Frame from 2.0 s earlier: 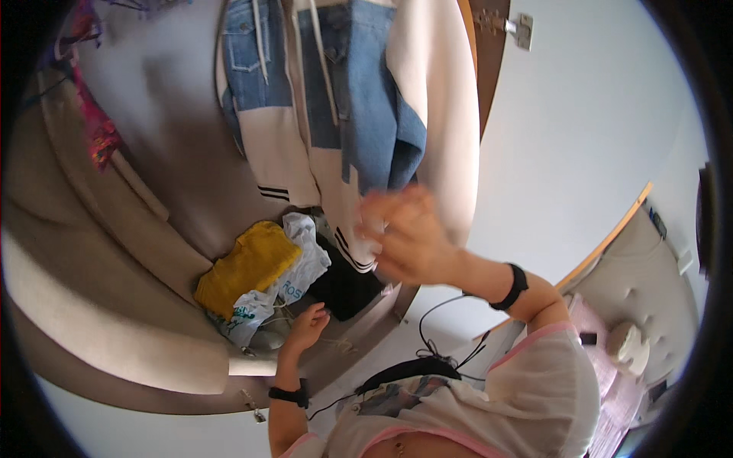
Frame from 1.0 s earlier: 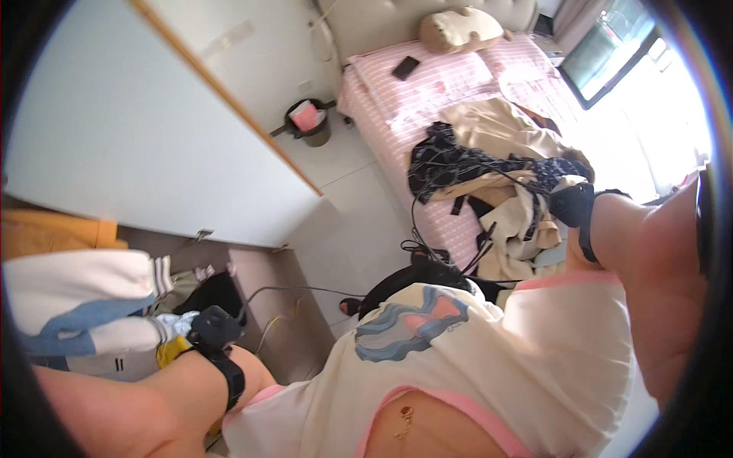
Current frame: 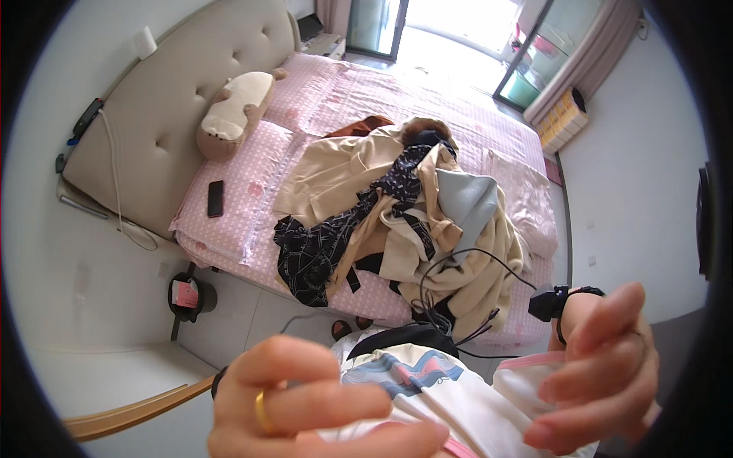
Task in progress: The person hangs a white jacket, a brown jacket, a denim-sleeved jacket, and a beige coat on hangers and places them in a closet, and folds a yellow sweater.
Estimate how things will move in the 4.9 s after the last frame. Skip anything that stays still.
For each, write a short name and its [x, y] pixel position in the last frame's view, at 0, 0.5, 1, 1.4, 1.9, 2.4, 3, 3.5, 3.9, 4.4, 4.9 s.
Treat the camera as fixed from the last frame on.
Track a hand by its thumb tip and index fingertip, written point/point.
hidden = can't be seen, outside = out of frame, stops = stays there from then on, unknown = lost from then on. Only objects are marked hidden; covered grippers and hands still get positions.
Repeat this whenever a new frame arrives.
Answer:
light blue garment: [467, 204] [467, 204] [467, 204] [443, 196] [456, 206] [448, 222] [451, 222] [449, 223] [443, 231] [440, 234] [447, 233]
left hand: [399, 452]/[451, 408] [381, 425]/outside [343, 262]/[343, 231] [370, 249]/[365, 229] [437, 229]/[425, 234] [428, 253]/[419, 243] [434, 266]/[425, 251] [429, 274]/[423, 258] [416, 283]/[408, 269] [413, 283]/[405, 268] [423, 293]/[419, 273]
right hand: [554, 450]/outside [612, 267]/[634, 258] [472, 203]/[491, 210] [434, 221]/[434, 208] [438, 257]/[435, 243] [462, 245]/[469, 225] [457, 225]/[465, 213] [434, 214]/[422, 195] [413, 200]/[411, 189] [443, 212]/[448, 201] [424, 200]/[425, 193]

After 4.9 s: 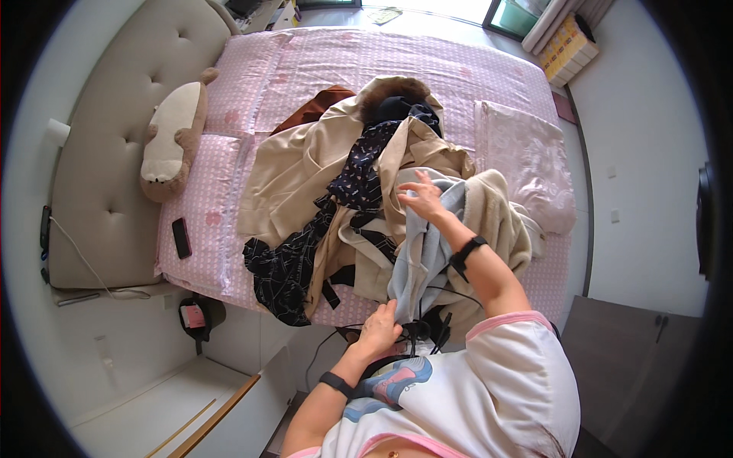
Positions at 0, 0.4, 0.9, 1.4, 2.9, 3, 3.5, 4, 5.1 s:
beige coat: [415, 151] [413, 164] [401, 228] [369, 222] [211, 332] [197, 349] [212, 432] outside outside
light blue garment: [424, 252] [419, 257] [384, 290] [384, 290] [384, 290] [384, 290] hidden hidden hidden
left hand: [396, 325]/[392, 301] [393, 327]/[386, 304] [387, 271]/[372, 255] [315, 222]/[324, 221] [166, 403]/[162, 396] [176, 412]/[174, 405] [212, 452]/[208, 444] outside outside
right hand: [399, 200]/[400, 188] [373, 198]/[378, 202] [376, 325]/[367, 313] [423, 245]/[425, 187] [183, 164]/[167, 147] [135, 206]/[123, 197] [122, 382]/[112, 369] [162, 457]/outside outside

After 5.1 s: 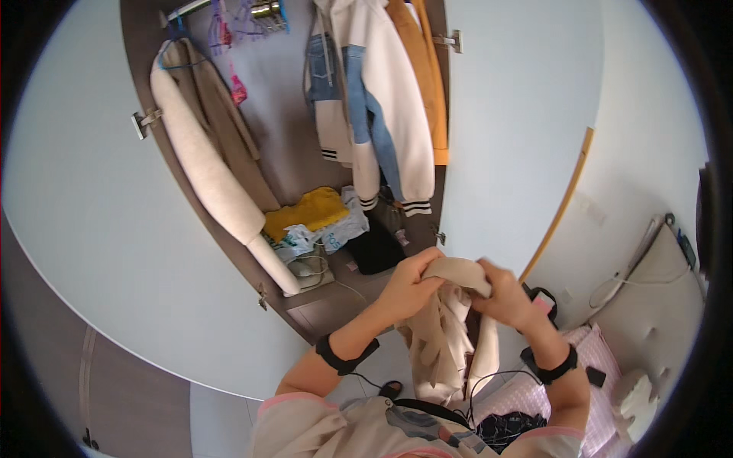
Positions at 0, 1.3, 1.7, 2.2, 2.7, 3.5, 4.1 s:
beige coat: [447, 326] [290, 294] [279, 299] [267, 279] [265, 280] [292, 240] [288, 222]
blue plastic hanger: [180, 53] [178, 33] [190, 24] [233, 160] [321, 233] [322, 240] [287, 202]
left hand: [441, 275]/[443, 269] [282, 282]/[277, 276] [272, 280]/[264, 276] [243, 255]/[238, 252] [228, 246]/[229, 246] [260, 239]/[254, 222] [266, 265]/[249, 255]
right hand: [474, 296]/[474, 277] [157, 53]/[172, 48] [168, 38]/[175, 38] [215, 159]/[212, 160] [349, 222]/[339, 228] [323, 187]/[317, 195] [282, 163]/[283, 161]

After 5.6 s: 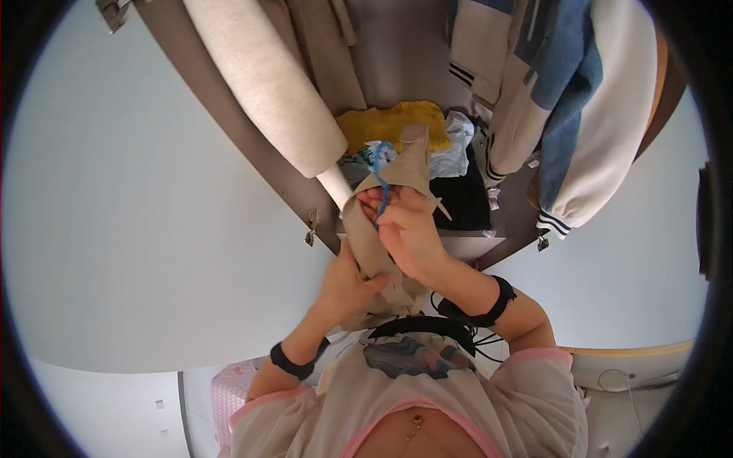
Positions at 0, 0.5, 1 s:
left hand: [382, 270]/[362, 233] [340, 239]/[335, 233] [308, 246]/[309, 235]
right hand: [379, 216]/[373, 189] [422, 196]/[434, 178] [438, 183]/[433, 186]

